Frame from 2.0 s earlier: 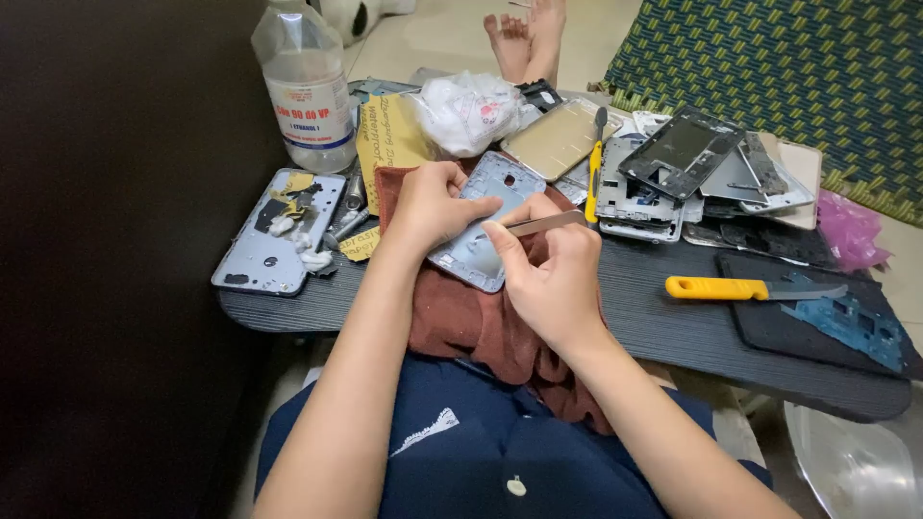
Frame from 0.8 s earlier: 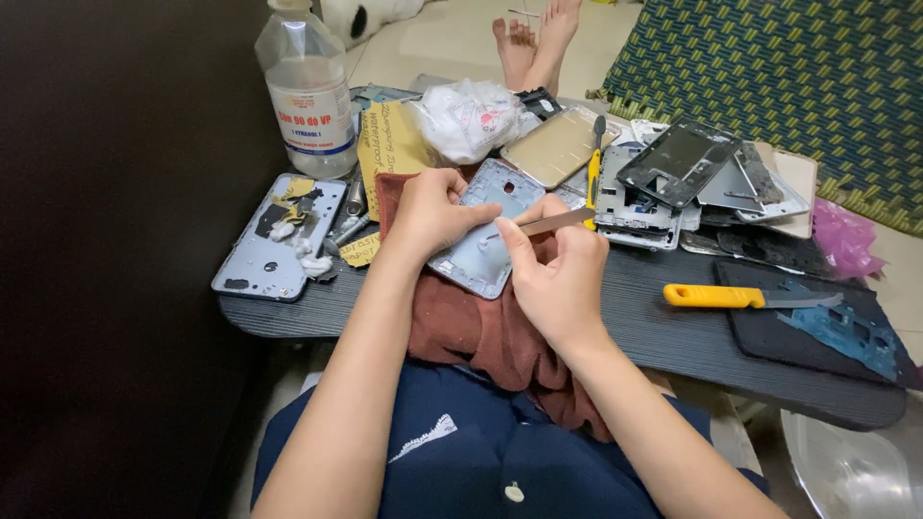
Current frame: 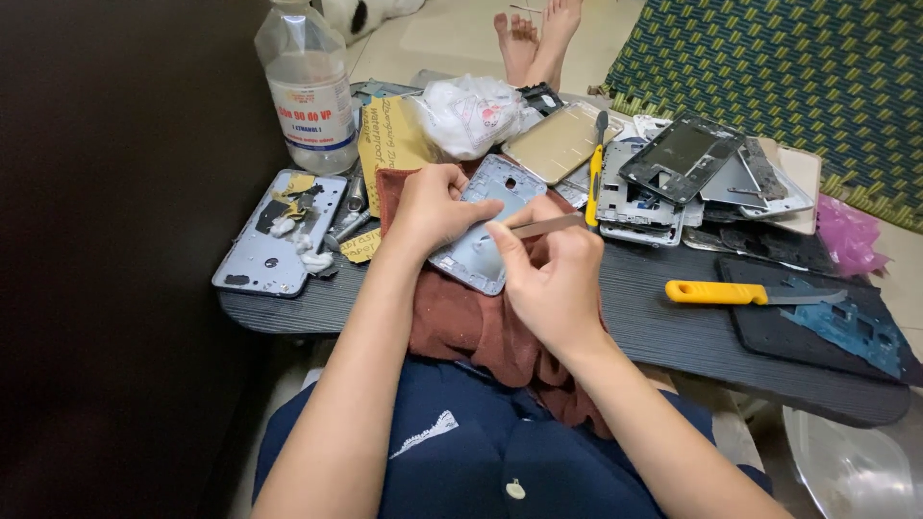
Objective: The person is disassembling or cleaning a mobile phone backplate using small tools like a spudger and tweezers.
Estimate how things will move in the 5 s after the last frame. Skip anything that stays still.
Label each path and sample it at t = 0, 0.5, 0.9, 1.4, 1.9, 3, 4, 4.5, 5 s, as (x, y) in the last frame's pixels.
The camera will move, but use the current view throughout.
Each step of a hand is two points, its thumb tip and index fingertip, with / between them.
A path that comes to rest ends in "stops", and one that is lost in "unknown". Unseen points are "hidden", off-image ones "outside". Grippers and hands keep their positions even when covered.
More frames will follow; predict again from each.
metal tweezers: (538, 228) (539, 229) (528, 237) (528, 232) (525, 237) (533, 230) (532, 190) (528, 188) (522, 190)
left hand: (491, 211)/(468, 206) (493, 212)/(467, 206) (493, 211)/(466, 206) (492, 212)/(467, 207) (492, 211)/(467, 206) (491, 208)/(467, 206) (466, 170)/(461, 209) stops
right hand: (492, 222)/(499, 234) (489, 222)/(497, 236) (478, 228)/(483, 242) (484, 226)/(491, 241) (478, 229)/(487, 245) (487, 222)/(494, 240) (496, 182)/(511, 196) (495, 180)/(510, 195) (486, 179)/(509, 193)

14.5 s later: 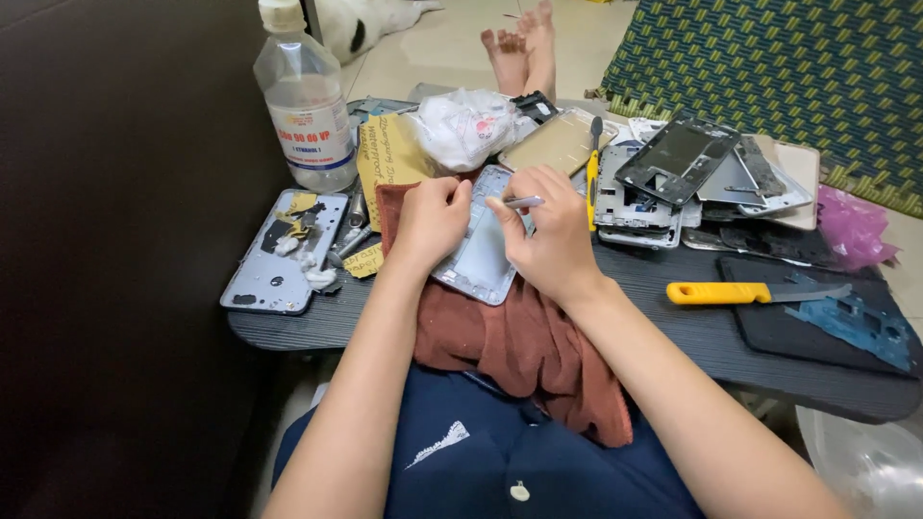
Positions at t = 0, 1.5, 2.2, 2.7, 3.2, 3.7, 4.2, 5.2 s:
light blue phone backplate: (483, 238) (482, 240) (481, 239) (482, 240) (482, 241) (483, 243) (508, 237) (491, 236)
metal tweezers: (516, 202) (518, 196) (523, 197) (522, 196) (522, 198) (518, 205) (604, 180) (601, 202)
left hand: (464, 185)/(461, 217) (462, 184)/(460, 218) (463, 186)/(459, 219) (463, 186)/(459, 219) (464, 186)/(459, 219) (464, 188)/(462, 219) (511, 219)/(494, 185) (390, 164)/(383, 156)
right hand: (484, 190)/(505, 208) (486, 188)/(506, 201) (488, 188)/(508, 204) (487, 187)/(509, 203) (489, 190)/(509, 206) (479, 196)/(499, 212) (566, 168)/(572, 182) (557, 192)/(567, 208)

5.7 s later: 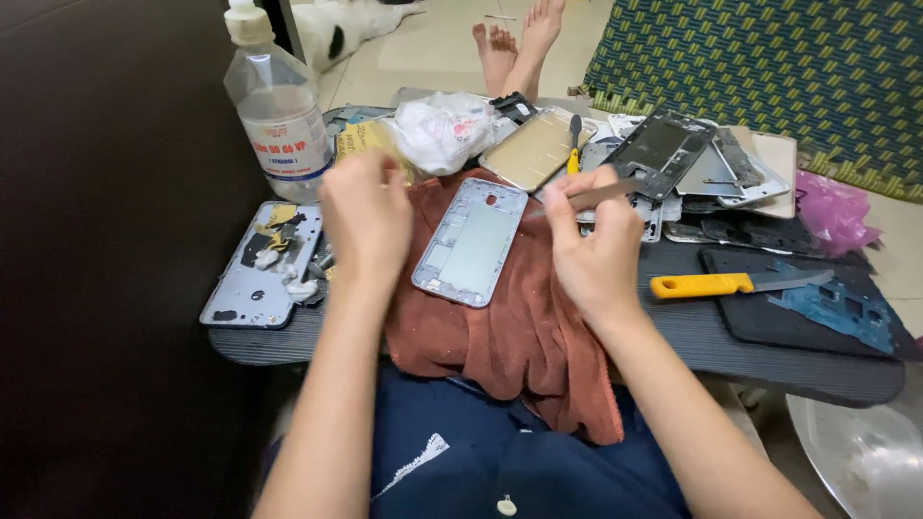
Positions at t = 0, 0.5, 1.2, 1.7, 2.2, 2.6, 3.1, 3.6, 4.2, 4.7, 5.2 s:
metal tweezers: (588, 198) (558, 179) (528, 158) (540, 185) stops
left hand: (395, 175)/(394, 174) (441, 171)/(433, 219) (432, 178)/(428, 224) (433, 183)/(429, 226) (409, 219)/(391, 220) (269, 239)/(260, 225) (250, 257)/(236, 219) (252, 247)/(245, 226) (293, 199)/(282, 186) (248, 210)/(254, 193) (237, 218)/(245, 202)
right hand: (552, 185)/(559, 199) (560, 197)/(561, 183) (536, 171)/(534, 153) (505, 248)/(497, 248) (502, 251)/(492, 252) (503, 251)/(493, 251) (501, 250)/(491, 251) (501, 250)/(491, 251) (501, 251)/(491, 248) (501, 251)/(491, 248) (472, 224)/(463, 225)

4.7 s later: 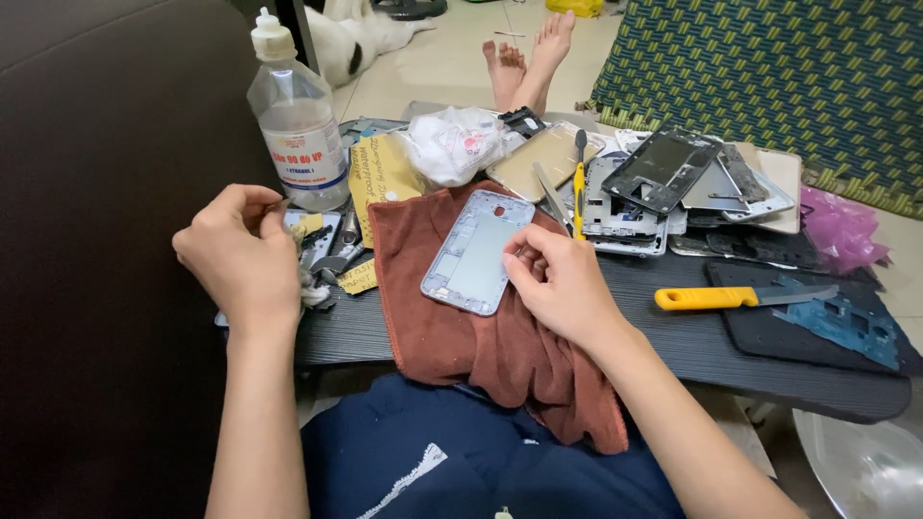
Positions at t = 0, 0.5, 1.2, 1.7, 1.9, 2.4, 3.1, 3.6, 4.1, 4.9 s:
small yellow sandpaper piece: hidden (266, 220) (269, 217) (287, 241) (311, 210) (433, 233) (494, 259) (496, 261) (497, 261) (513, 261)
left hand: (270, 217)/(277, 201) (260, 224)/(269, 209) (257, 223)/(262, 213) (249, 207)/(259, 197) (288, 211)/(285, 194) (238, 250)/(242, 224) (382, 264)/(372, 247) (300, 263)/(301, 239) (286, 267)/(310, 246) (497, 257)/(507, 220)
right hand: (513, 261)/(504, 258) (486, 234)/(477, 235) (292, 236)/(283, 207) (301, 267)/(291, 227) (315, 225)/(322, 198) (427, 237)/(438, 221) (489, 267)/(499, 256) (492, 267)/(500, 260) (492, 269)/(501, 259) (513, 263)/(514, 248)

